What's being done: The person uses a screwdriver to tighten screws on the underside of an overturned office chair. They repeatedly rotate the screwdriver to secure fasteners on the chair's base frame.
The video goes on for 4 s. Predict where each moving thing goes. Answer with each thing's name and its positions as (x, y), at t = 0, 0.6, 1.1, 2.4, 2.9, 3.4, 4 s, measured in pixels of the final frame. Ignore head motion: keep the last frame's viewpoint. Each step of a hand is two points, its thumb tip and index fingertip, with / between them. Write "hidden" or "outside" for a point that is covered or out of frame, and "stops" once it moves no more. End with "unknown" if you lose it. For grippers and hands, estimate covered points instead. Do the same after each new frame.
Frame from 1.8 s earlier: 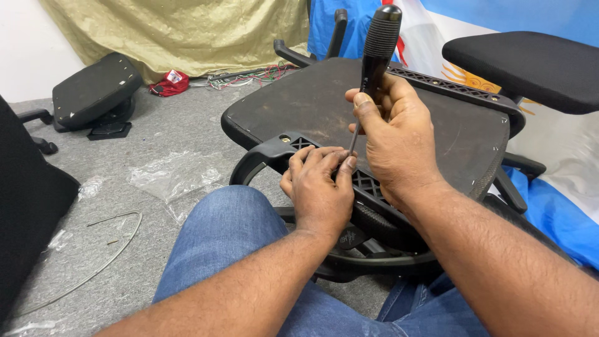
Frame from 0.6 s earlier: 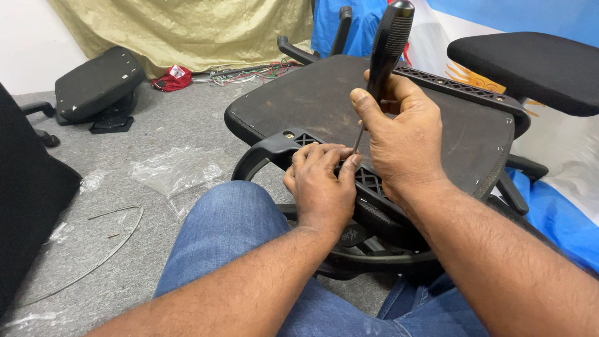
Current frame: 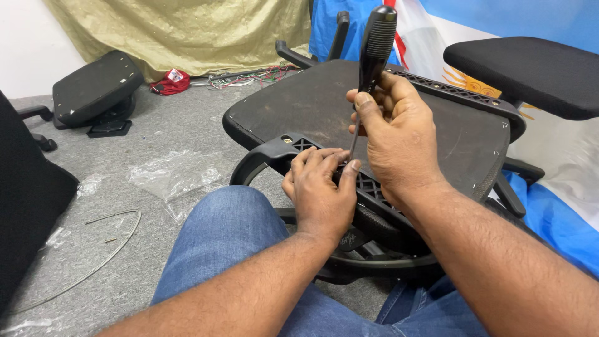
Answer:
black-handled screwdriver: (371, 73) (372, 74) (383, 75) (372, 88) (378, 137) (354, 91) (351, 99)
black office chair with loop armrests: (374, 138) (375, 138) (373, 136) (378, 145) (380, 150) (381, 144) (377, 152)
left hand: (356, 165)/(349, 159) (355, 163)/(351, 161) (362, 170)/(352, 165) (346, 175)/(346, 193) (352, 172)/(346, 191) (333, 158)/(320, 168) (347, 170)/(325, 179)
right hand: (358, 94)/(361, 75) (354, 94)/(360, 82) (362, 89)/(367, 78) (356, 108)/(372, 100) (371, 151)/(383, 140) (339, 119)/(350, 113) (356, 119)/(369, 105)

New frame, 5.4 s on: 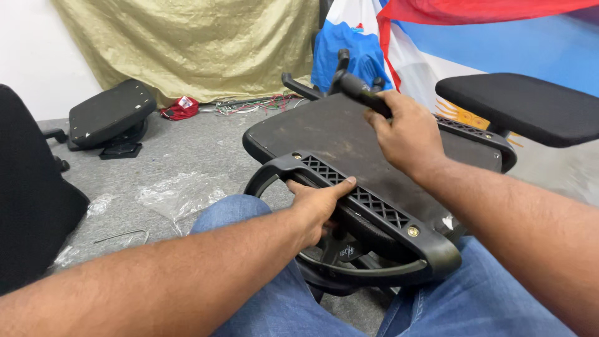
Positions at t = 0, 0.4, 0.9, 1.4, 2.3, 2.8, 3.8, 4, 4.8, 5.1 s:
black-handled screwdriver: (374, 101) (361, 134) (359, 128) (353, 132) (360, 128) (363, 145) (366, 163) (373, 167) (374, 102) (367, 106)
left hand: (353, 182)/(290, 182) (354, 183)/(292, 183) (351, 183)/(297, 190) (352, 183)/(326, 192) (347, 182)/(329, 195) (345, 181)/(328, 192) (347, 182)/(313, 192) (349, 183)/(296, 187) (346, 184)/(343, 178) (348, 184)/(343, 178)
right hand: (371, 120)/(381, 112) (368, 149)/(377, 139) (368, 141)/(375, 131) (359, 144)/(369, 135) (363, 147)/(377, 144) (371, 160)/(379, 150) (369, 176)/(376, 168) (377, 179)/(382, 171) (359, 105)/(355, 107) (352, 111)/(349, 112)

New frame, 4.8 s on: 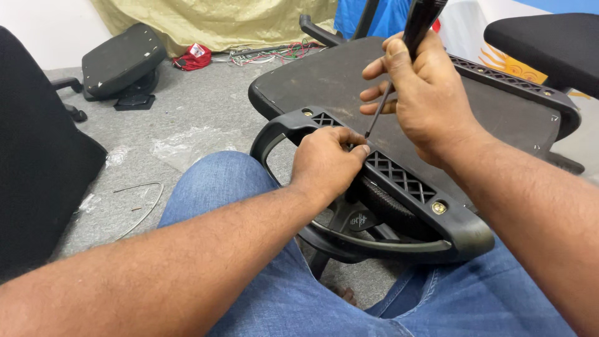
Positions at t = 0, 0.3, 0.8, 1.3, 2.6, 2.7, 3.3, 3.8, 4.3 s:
black-handled screwdriver: (412, 39) (402, 45) (384, 42) (371, 47) (372, 45) (371, 44) (366, 43) (372, 44) (373, 51)
black office chair with loop armrests: (398, 117) (397, 115) (400, 116) (403, 116) (406, 117) (407, 120) (404, 120) (411, 121) (414, 128)
left hand: (367, 149)/(364, 141) (370, 149)/(364, 141) (370, 149)/(364, 142) (371, 149)/(362, 147) (381, 149)/(364, 149) (382, 149)/(365, 148) (378, 148)/(363, 146) (374, 148)/(362, 148) (379, 156)/(360, 155)
right hand: (391, 44)/(385, 47) (382, 52)/(377, 55) (371, 60)/(362, 61) (357, 72)/(352, 63) (352, 63)/(360, 44) (353, 62)/(356, 51) (356, 59)/(363, 32) (363, 61)/(368, 47) (358, 67)/(363, 64)

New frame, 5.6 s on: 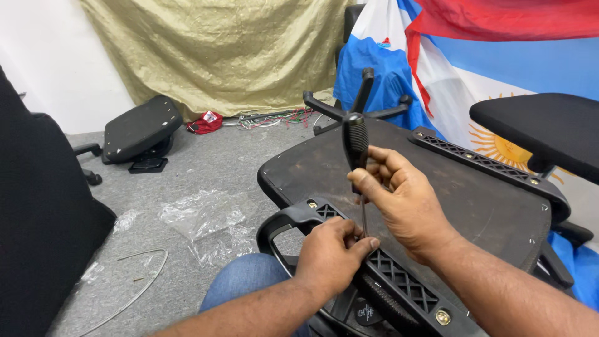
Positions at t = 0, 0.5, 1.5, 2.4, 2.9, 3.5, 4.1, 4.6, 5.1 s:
black-handled screwdriver: (358, 164) (357, 167) (371, 151) (368, 151) (361, 146) (377, 144) (382, 157) (368, 155) (361, 141)
black office chair with loop armrests: (404, 201) (408, 203) (393, 194) (389, 192) (396, 195) (388, 191) (394, 198) (427, 203) (410, 196)
left hand: (376, 244)/(357, 245) (376, 245)/(355, 241) (374, 235)/(360, 233) (366, 235)/(352, 235) (373, 234)/(359, 226) (367, 227)/(353, 223) (341, 216)/(330, 212) (334, 210)/(329, 203) (361, 221)/(351, 216)
right hand: (354, 176)/(352, 156) (345, 182)/(350, 165) (353, 166)/(359, 157) (349, 165)/(355, 154) (348, 157)/(353, 136) (359, 157)/(369, 149) (358, 165)/(370, 152) (353, 169)/(367, 153) (348, 156)/(359, 146)

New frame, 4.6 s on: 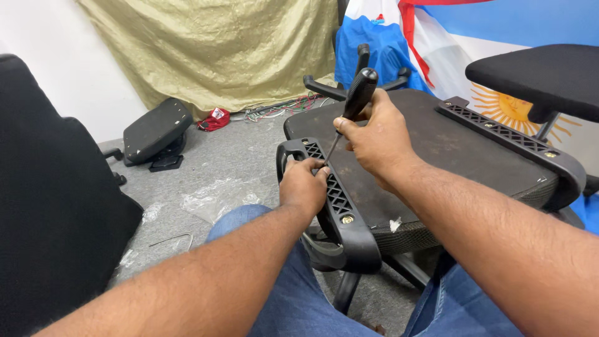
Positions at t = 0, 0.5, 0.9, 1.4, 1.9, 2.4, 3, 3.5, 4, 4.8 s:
black-handled screwdriver: (351, 110) (344, 96) (340, 95) (335, 92) (352, 86) (355, 90) (345, 93) (356, 97) (358, 98) (360, 142)
black office chair with loop armrests: (412, 157) (393, 148) (363, 146) (364, 142) (371, 142) (367, 141) (378, 143) (390, 147) (392, 143) (354, 144)
left hand: (327, 169)/(323, 165) (349, 174)/(341, 172) (351, 173)/(344, 170) (351, 170)/(346, 171) (353, 170)/(345, 170) (354, 170)/(343, 173) (356, 175)/(341, 178) (357, 178)/(344, 176) (358, 178)/(341, 182) (347, 181)/(333, 179)
right hand: (337, 122)/(351, 108) (333, 110)/(344, 102) (327, 108)/(337, 90) (330, 104)/(337, 85) (344, 100)/(344, 86) (343, 103)/(350, 84) (331, 111)/(335, 96) (344, 112)/(345, 98) (349, 106)/(349, 97) (362, 152)/(365, 138)

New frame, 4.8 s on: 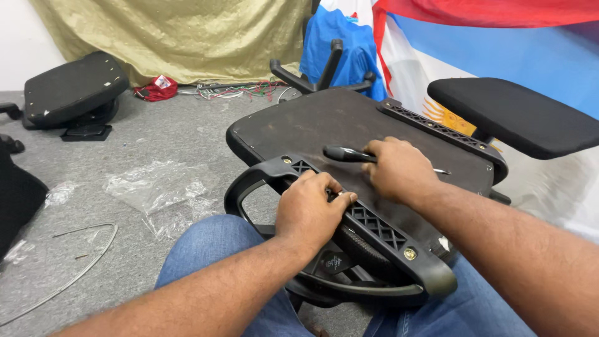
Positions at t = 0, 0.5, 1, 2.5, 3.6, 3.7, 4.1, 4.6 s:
black-handled screwdriver: (363, 157) (364, 143) (358, 147) (383, 173) (369, 164) (363, 155) (351, 146) (353, 145)
black office chair with loop armrests: (365, 161) (382, 160) (387, 163) (393, 172) (392, 169) stops
left hand: (353, 198)/(336, 193) (352, 198)/(344, 190) (347, 199)/(343, 188) (362, 206)/(348, 165) (369, 198)/(346, 139) (369, 198)/(346, 142) (369, 213)/(354, 188) (367, 211)/(351, 193)
right hand: (365, 168)/(368, 154) (367, 160)/(372, 147) (361, 162)/(365, 149) (383, 183)/(390, 170) (369, 178)/(372, 161) (363, 169)/(367, 153) (354, 156)/(354, 142) (355, 157)/(359, 143)

